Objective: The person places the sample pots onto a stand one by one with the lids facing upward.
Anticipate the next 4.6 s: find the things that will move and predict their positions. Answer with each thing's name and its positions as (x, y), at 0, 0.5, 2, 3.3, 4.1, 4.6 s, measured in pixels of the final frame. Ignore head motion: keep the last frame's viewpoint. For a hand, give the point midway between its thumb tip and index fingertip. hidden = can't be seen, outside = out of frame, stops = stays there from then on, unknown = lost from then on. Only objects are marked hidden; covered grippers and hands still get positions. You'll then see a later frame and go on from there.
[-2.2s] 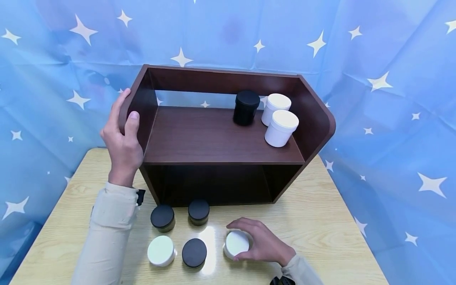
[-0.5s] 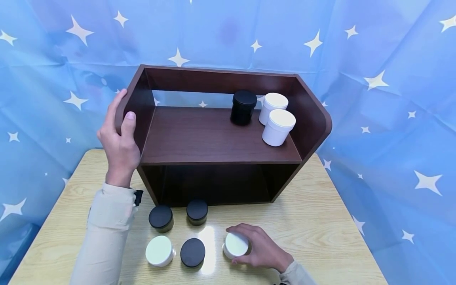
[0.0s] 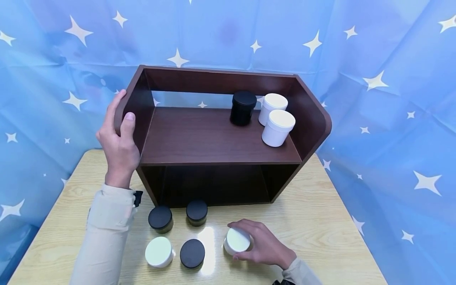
white sample pot: (237, 241) (238, 237) (244, 222) (254, 194) (256, 179) (255, 162)
right hand: (237, 243) (238, 238) (242, 222) (254, 194) (255, 178) (255, 159)

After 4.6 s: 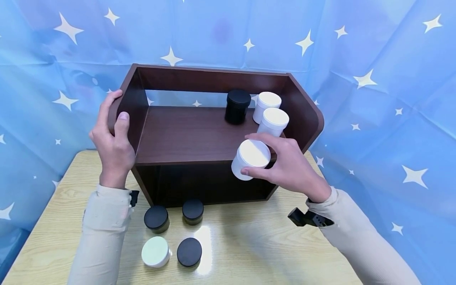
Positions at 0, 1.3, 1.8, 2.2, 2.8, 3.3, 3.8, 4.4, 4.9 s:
white sample pot: (251, 159) (243, 131) (240, 127) stops
right hand: (250, 156) (245, 123) (243, 118) (242, 117) (243, 118) (243, 112) (250, 103) (288, 97) (305, 102)

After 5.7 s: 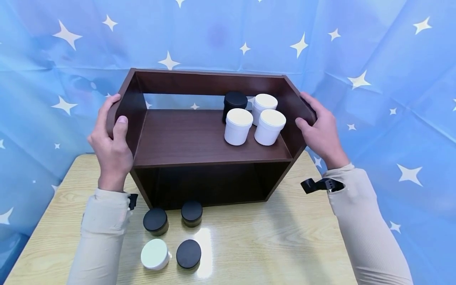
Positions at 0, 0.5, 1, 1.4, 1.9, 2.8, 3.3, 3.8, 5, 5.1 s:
left hand: (126, 105) (125, 106) (118, 150) (133, 196) (146, 211) (164, 214) (166, 217) (165, 218) (165, 210) (165, 210)

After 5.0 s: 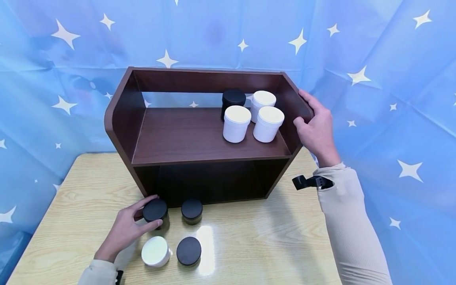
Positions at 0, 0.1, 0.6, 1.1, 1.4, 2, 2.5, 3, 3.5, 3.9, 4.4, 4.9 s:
black sample pot: (156, 213) (156, 212) (157, 210) (159, 208) (161, 207) (161, 199) (159, 178) (161, 153) (165, 136) (166, 126) (162, 116) (161, 110)
left hand: (165, 208) (165, 208) (166, 205) (169, 202) (171, 201) (172, 192) (168, 169) (169, 142) (173, 123) (171, 111) (167, 102) (165, 94)

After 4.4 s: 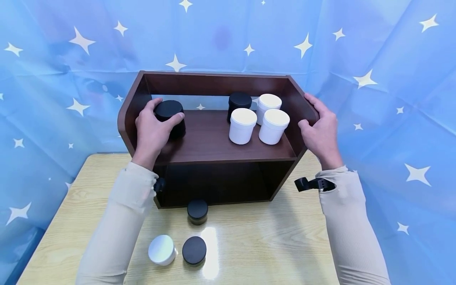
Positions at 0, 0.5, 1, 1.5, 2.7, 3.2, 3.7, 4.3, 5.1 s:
left hand: (176, 105) (174, 97) (173, 97) (172, 99) (184, 121) (202, 174) (196, 194) (184, 212) (179, 225)

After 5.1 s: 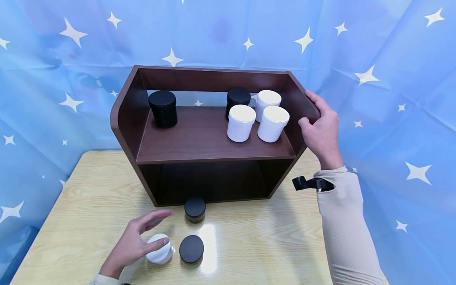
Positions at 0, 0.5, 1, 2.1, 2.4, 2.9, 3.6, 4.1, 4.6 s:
white sample pot: (160, 250) (160, 250) (159, 249) (159, 249) (159, 246) (159, 242) (164, 233) (166, 227) (170, 220)
left hand: (176, 225) (175, 236) (173, 245) (174, 249) (174, 246) (174, 241) (178, 232) (182, 224) (186, 216)

